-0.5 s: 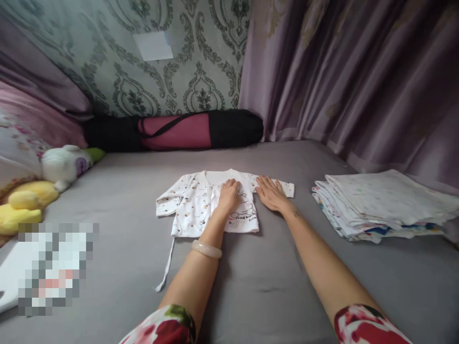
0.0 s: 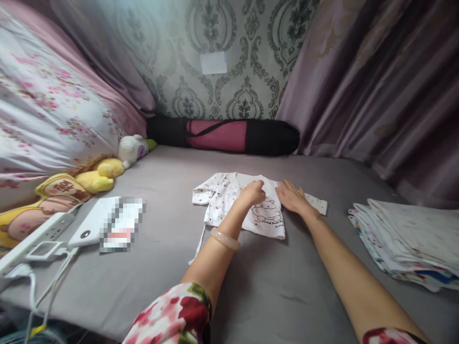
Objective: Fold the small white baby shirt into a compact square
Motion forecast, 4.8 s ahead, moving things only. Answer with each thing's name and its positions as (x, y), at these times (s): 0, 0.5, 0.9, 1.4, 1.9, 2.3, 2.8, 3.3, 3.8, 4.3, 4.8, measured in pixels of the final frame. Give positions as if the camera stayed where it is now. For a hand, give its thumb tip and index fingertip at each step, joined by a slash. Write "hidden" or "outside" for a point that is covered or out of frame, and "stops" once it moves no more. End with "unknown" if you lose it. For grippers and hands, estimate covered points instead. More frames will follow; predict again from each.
left hand: (261, 193)/(264, 185) (206, 183)/(208, 176) (200, 192)/(200, 184) (201, 194)/(201, 193) (180, 185)/(183, 183) (184, 181)/(181, 183) (184, 177)/(182, 170) (215, 182)/(209, 176) (188, 178)/(182, 172) (206, 179)/(203, 171) (222, 185)/(221, 178)
right hand: (278, 189)/(279, 183) (258, 191)/(265, 182) (250, 184)/(255, 176) (224, 184)/(229, 176) (224, 184)/(229, 176) (224, 184)/(226, 176) (224, 185)/(224, 177) (224, 185)/(224, 177) (224, 185)/(224, 177) (225, 181)/(226, 173) (252, 180)/(262, 176)

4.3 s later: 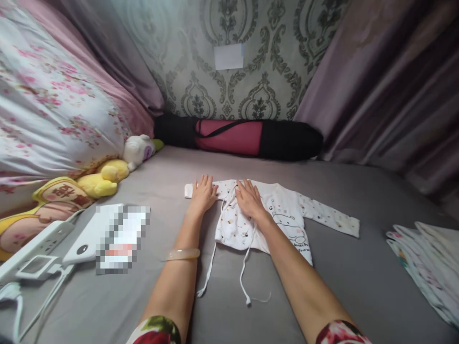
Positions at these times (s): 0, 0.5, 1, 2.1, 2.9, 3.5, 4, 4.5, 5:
small white baby shirt: (260, 216) (256, 215) (256, 214) (269, 224) (276, 226) (272, 220) (266, 220) (262, 215) (261, 215)
left hand: (216, 186)/(212, 177) (233, 194)/(232, 186) (226, 191)/(228, 190) (251, 239)/(244, 238) (260, 218)/(254, 223) (279, 254)/(277, 251) (233, 224)/(226, 227) (229, 225)/(226, 235) (223, 232)/(219, 239)
right hand: (237, 189)/(238, 180) (266, 189)/(278, 185) (270, 204)/(267, 202) (284, 218)/(283, 213) (285, 215)/(284, 209) (266, 226)/(262, 223) (264, 220)/(261, 225) (254, 196)/(253, 192) (261, 194)/(258, 187)

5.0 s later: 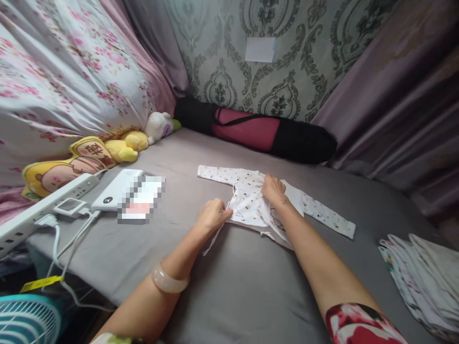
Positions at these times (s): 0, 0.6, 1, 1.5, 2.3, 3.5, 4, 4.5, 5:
left hand: (230, 211)/(225, 216) (228, 214)/(225, 218) (227, 215)/(224, 219) (223, 219)/(216, 223) (193, 189)/(192, 197) (254, 204)/(256, 204) (267, 200)/(261, 198) (255, 201)/(259, 195) (258, 205)/(259, 203)
right hand: (268, 186)/(266, 180) (248, 182)/(246, 178) (242, 182)/(251, 174) (241, 188)/(242, 189) (265, 192)/(263, 184) (258, 222)/(259, 220) (268, 216)/(263, 213) (288, 209)/(282, 212) (295, 250)/(298, 241)

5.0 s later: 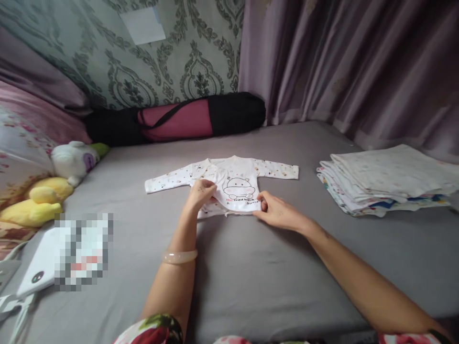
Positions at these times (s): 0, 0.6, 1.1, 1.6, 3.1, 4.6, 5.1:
left hand: (216, 190)/(218, 187) (213, 194)/(218, 188) (211, 194)/(215, 188) (219, 189)/(222, 185) (233, 207)/(228, 183) (217, 201)/(222, 187) (262, 207)/(260, 207)
right hand: (255, 212)/(257, 202) (263, 213)/(257, 210) (263, 216)/(259, 214) (262, 194)/(260, 197) (228, 183)/(229, 171) (233, 251)/(226, 228) (265, 176)/(260, 175)

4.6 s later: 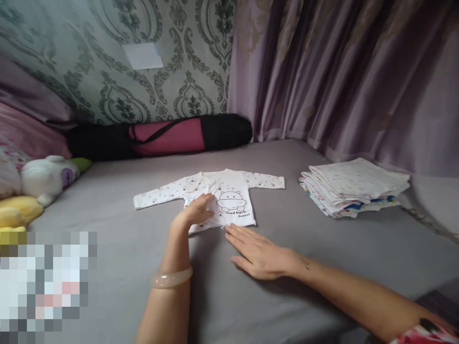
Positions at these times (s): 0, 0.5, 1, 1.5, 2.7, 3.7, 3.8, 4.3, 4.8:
left hand: (211, 213)/(216, 198) (256, 215)/(254, 216) (247, 216)/(248, 208) (253, 208)/(249, 213) unknown
right hand: (232, 260)/(223, 238) (255, 186)/(251, 186) (256, 186)/(251, 187) (255, 180)/(248, 183) (267, 178)/(265, 175) (234, 179)/(238, 171) (235, 180)/(238, 171) (204, 192)/(200, 184) (199, 204)/(196, 193)

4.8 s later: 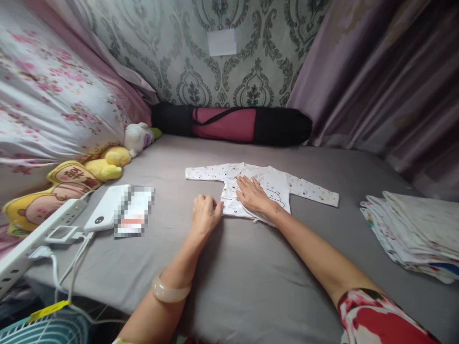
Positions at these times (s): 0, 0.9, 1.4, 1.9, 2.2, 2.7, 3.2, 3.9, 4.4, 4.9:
left hand: (220, 203)/(216, 206) (223, 208)/(224, 205) (222, 210)/(223, 213) (220, 202)/(219, 207) (233, 203)/(233, 203) (252, 219)/(251, 205) (258, 200)/(261, 194) (287, 189)/(288, 179) (293, 197)/(290, 176) (295, 192)/(291, 173)
right hand: (237, 192)/(236, 181) (228, 191)/(224, 183) (228, 192)/(229, 179) (223, 215)/(225, 198) (239, 236)/(229, 234) (261, 202)/(260, 192) unknown

